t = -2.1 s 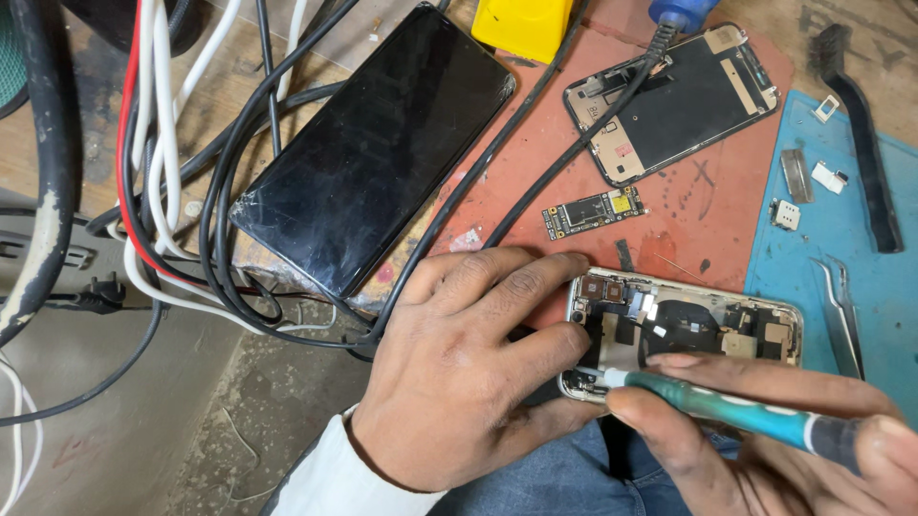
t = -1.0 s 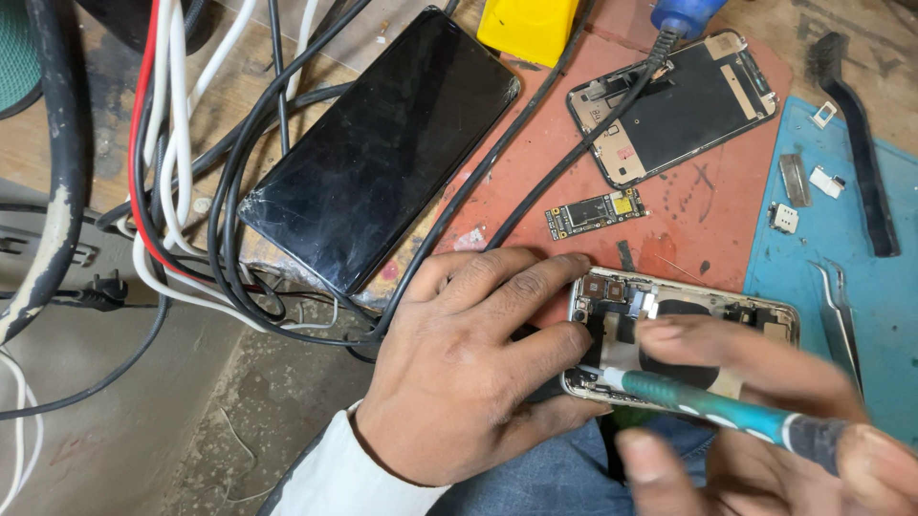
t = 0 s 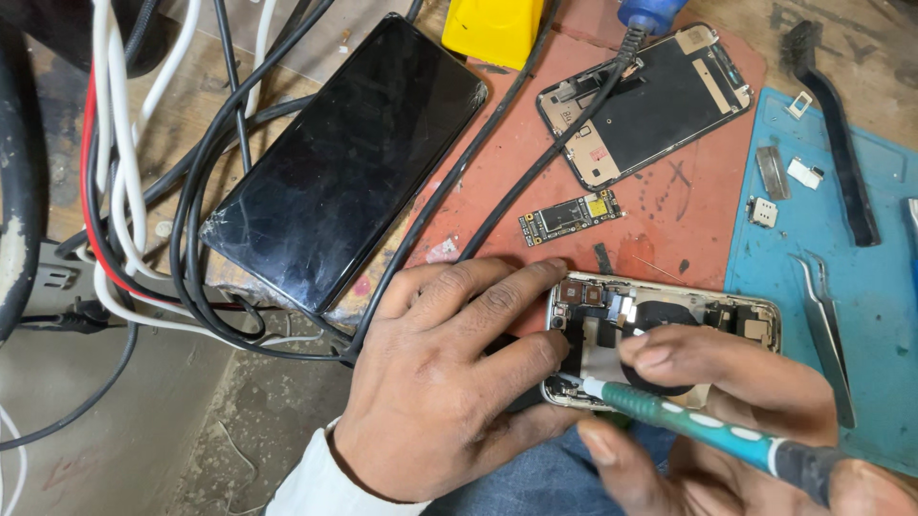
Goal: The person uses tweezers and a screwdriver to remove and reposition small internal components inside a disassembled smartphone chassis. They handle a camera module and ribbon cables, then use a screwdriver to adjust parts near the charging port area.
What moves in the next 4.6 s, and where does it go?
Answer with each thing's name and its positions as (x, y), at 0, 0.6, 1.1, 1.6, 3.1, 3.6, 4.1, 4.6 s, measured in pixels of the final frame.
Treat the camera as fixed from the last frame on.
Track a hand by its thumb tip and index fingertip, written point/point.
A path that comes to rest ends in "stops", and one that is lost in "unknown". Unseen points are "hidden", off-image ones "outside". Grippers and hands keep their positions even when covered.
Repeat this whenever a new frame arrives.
green precision screwdriver: (703, 427) (813, 341) (817, 239) (809, 208) hidden outside outside outside
left hand: (568, 423)/(549, 356) (569, 423)/(550, 348) (576, 420)/(551, 350) (572, 418)/(551, 346) (575, 425)/(547, 356) (574, 423)/(563, 296) (582, 427)/(563, 303) (581, 428)/(564, 305)
right hand: (603, 390)/(675, 346) (797, 353)/(790, 344) (767, 260)/(790, 239) (752, 218)/(760, 200) outside/(910, 268) (814, 201)/(852, 198) (803, 197)/(856, 191) (817, 180)/(872, 172)

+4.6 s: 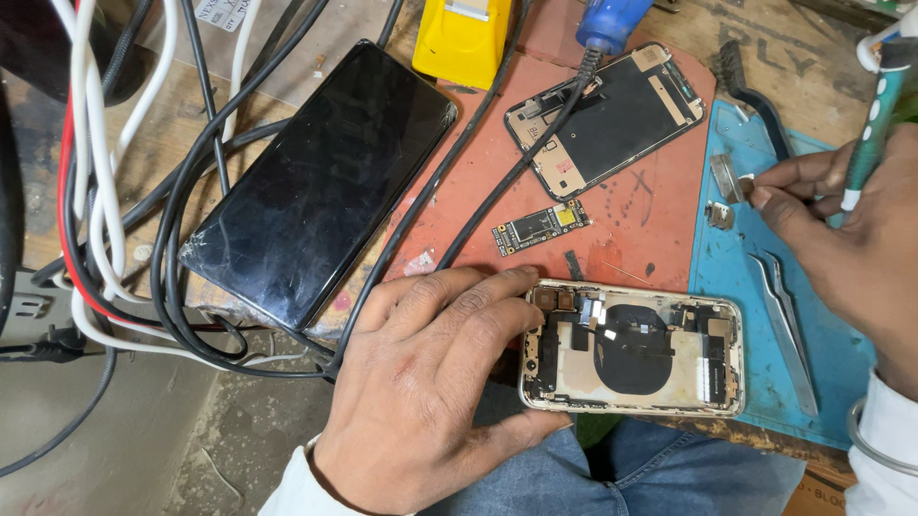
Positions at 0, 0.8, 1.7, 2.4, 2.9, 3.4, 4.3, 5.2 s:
green precision screwdriver: (875, 126) (884, 130) (896, 415) (788, 506) (860, 426) (836, 450) (815, 376) (719, 289)
small silver metal camera cover plate: (746, 185) (752, 188) (715, 342) (558, 428) (568, 432) (562, 433) (587, 319) (538, 267)
open smartphone chassis: (631, 348) (633, 351) (632, 356) (628, 354) (628, 354) (628, 354) (628, 354) (610, 328)
left hand: (553, 427)/(530, 310) (554, 431)/(532, 306) (589, 453)/(542, 322) (553, 453)/(558, 394) (547, 453)/(569, 383) (548, 465)/(542, 401) (555, 461)/(513, 259) (536, 413)/(518, 240)
right hand: (762, 185)/(808, 177) (778, 200)/(794, 191) (744, 355)/(781, 347) (611, 435)/(695, 432) (704, 410)/(729, 398) (691, 429)/(748, 451) (644, 370)/(730, 352) (617, 325)/(675, 294)

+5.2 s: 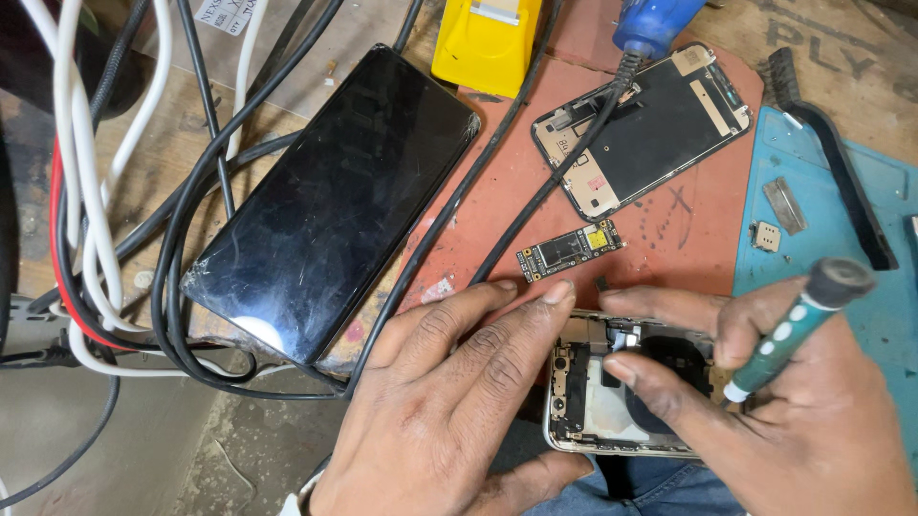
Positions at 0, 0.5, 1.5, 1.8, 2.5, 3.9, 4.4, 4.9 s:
green precision screwdriver: (782, 341) (800, 409) (843, 428) (835, 436) (751, 362) stops
small silver metal camera cover plate: (585, 334) (582, 330) (583, 329) (583, 327) (572, 321) (574, 316) stops
left hand: (570, 478)/(556, 287) (588, 467)/(574, 331) (598, 445)/(577, 329) (599, 445)/(577, 325) (586, 433)/(553, 325) (588, 430)/(555, 312) stops
right hand: (658, 370)/(729, 343) (646, 405)/(726, 377) (716, 372)/(814, 364) (686, 363)/(763, 348) (610, 344)/(698, 335) (619, 352)/(692, 345) (618, 353)/(676, 345) (621, 347)/(700, 327)

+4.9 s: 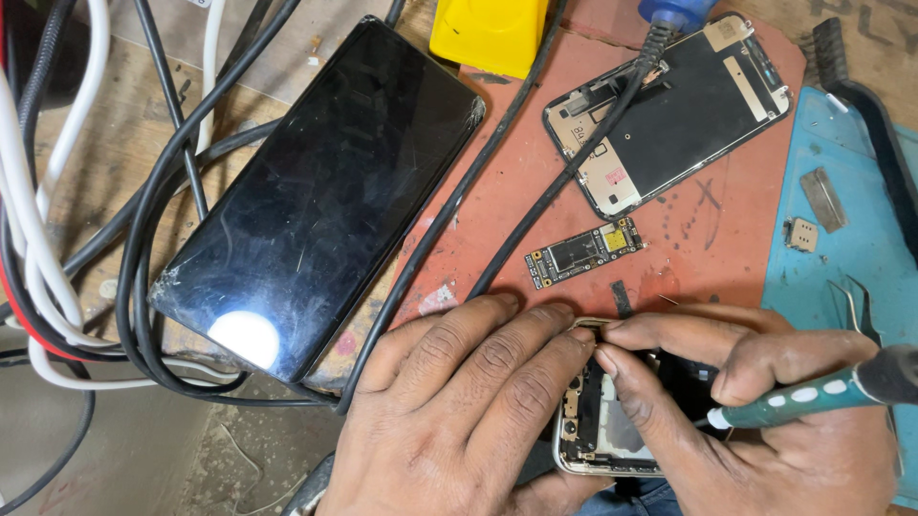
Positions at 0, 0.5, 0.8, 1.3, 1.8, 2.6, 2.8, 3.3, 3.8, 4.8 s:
green precision screwdriver: (796, 400) (799, 398) (823, 400) (880, 419) outside outside outside outside outside outside
small silver metal camera cover plate: (590, 331) (590, 336) (593, 342) (601, 347) (607, 343) (612, 347) (615, 349) (623, 354) (625, 353) (617, 357)
open smartphone chassis: (676, 400) (680, 402) (682, 403) (695, 402) (707, 400) (719, 408) (724, 412) (737, 422) (740, 421) (729, 422)
left hand: (607, 468)/(574, 330) (610, 467)/(578, 337) (610, 468)/(580, 341) (619, 473)/(610, 358) (635, 472)/(611, 350) (635, 470)/(614, 354) (636, 469)/(615, 352) (649, 481)/(628, 360) (653, 481)/(630, 366) (641, 487)/(622, 361)
right hand: (641, 365)/(736, 350) (636, 364)/(722, 357) (659, 361)/(754, 350) (897, 405)/(894, 369) outside/(889, 333) (883, 282)/(882, 253) outside/(908, 261) outside outside outside

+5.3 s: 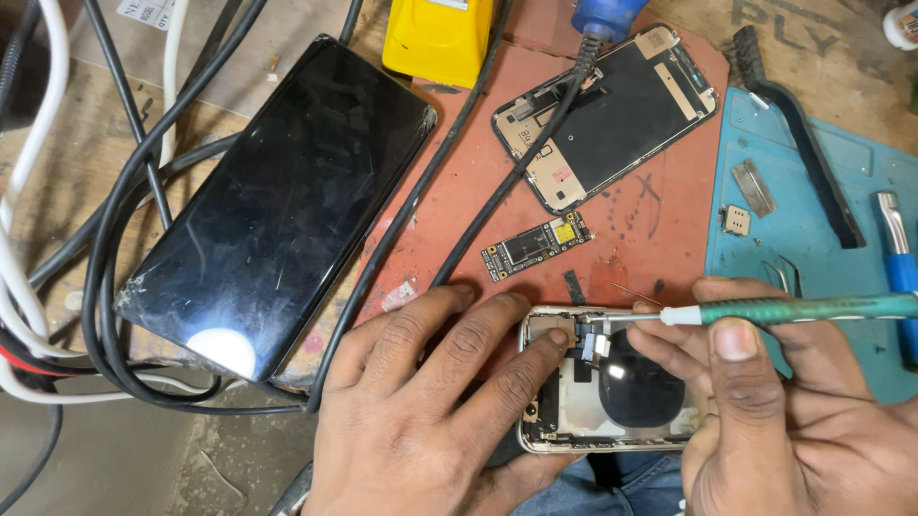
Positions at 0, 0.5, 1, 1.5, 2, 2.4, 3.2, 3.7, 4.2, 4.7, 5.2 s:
green precision screwdriver: (796, 310) (779, 328) (772, 302) (760, 301) (753, 304) (754, 307) (758, 316) (764, 325) (747, 335) (744, 330) (740, 303)
open smartphone chassis: (638, 378) (640, 383) (634, 383) (630, 380) (629, 380) (628, 379) (626, 380) (624, 380) (613, 379) stops
right hand: (737, 313)/(707, 326) (717, 343)/(701, 335) (726, 299)/(693, 332) (704, 304)/(690, 330) (698, 306)/(691, 323) (697, 304)/(688, 321) (696, 310)/(700, 316) (708, 311)/(711, 313) (662, 335)/(652, 334) (655, 321)/(657, 330) (666, 291)/(668, 307)

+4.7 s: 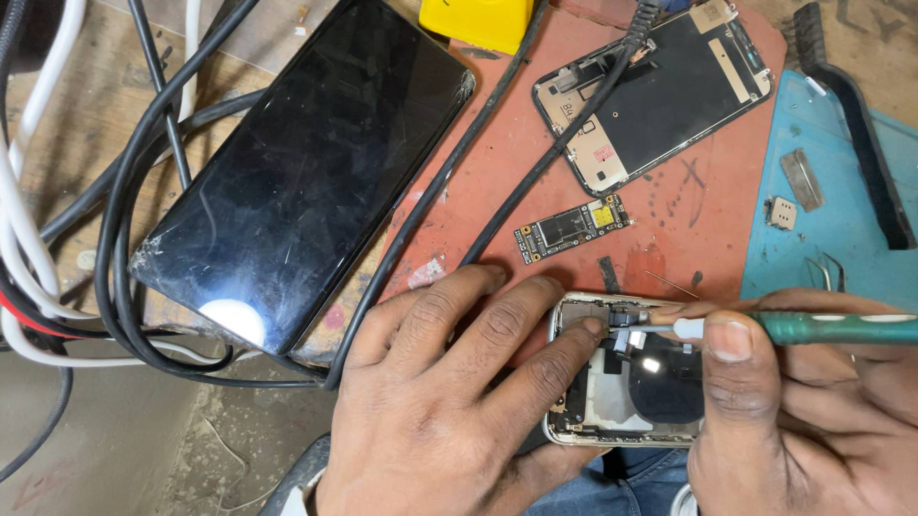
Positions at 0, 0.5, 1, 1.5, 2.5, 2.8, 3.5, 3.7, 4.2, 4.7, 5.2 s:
green precision screwdriver: (810, 328) (812, 299) (815, 309) (802, 348) (788, 351) (786, 357) (800, 349) stops
left hand: (600, 450)/(588, 323) (603, 452)/(588, 319) (603, 455)/(588, 323) (597, 460)/(584, 330) (587, 466)/(579, 332) (586, 470)/(580, 335) (594, 463)/(584, 332) stops
right hand: (710, 314)/(706, 323) (728, 282)/(722, 300) (720, 295)/(705, 315) (698, 339)/(712, 326) (720, 358)/(735, 330) (688, 340)/(720, 289) (705, 355)/(759, 305) (708, 365)/(753, 316) (700, 368)/(751, 318) (681, 334)/(737, 311) (700, 349)/(754, 313)

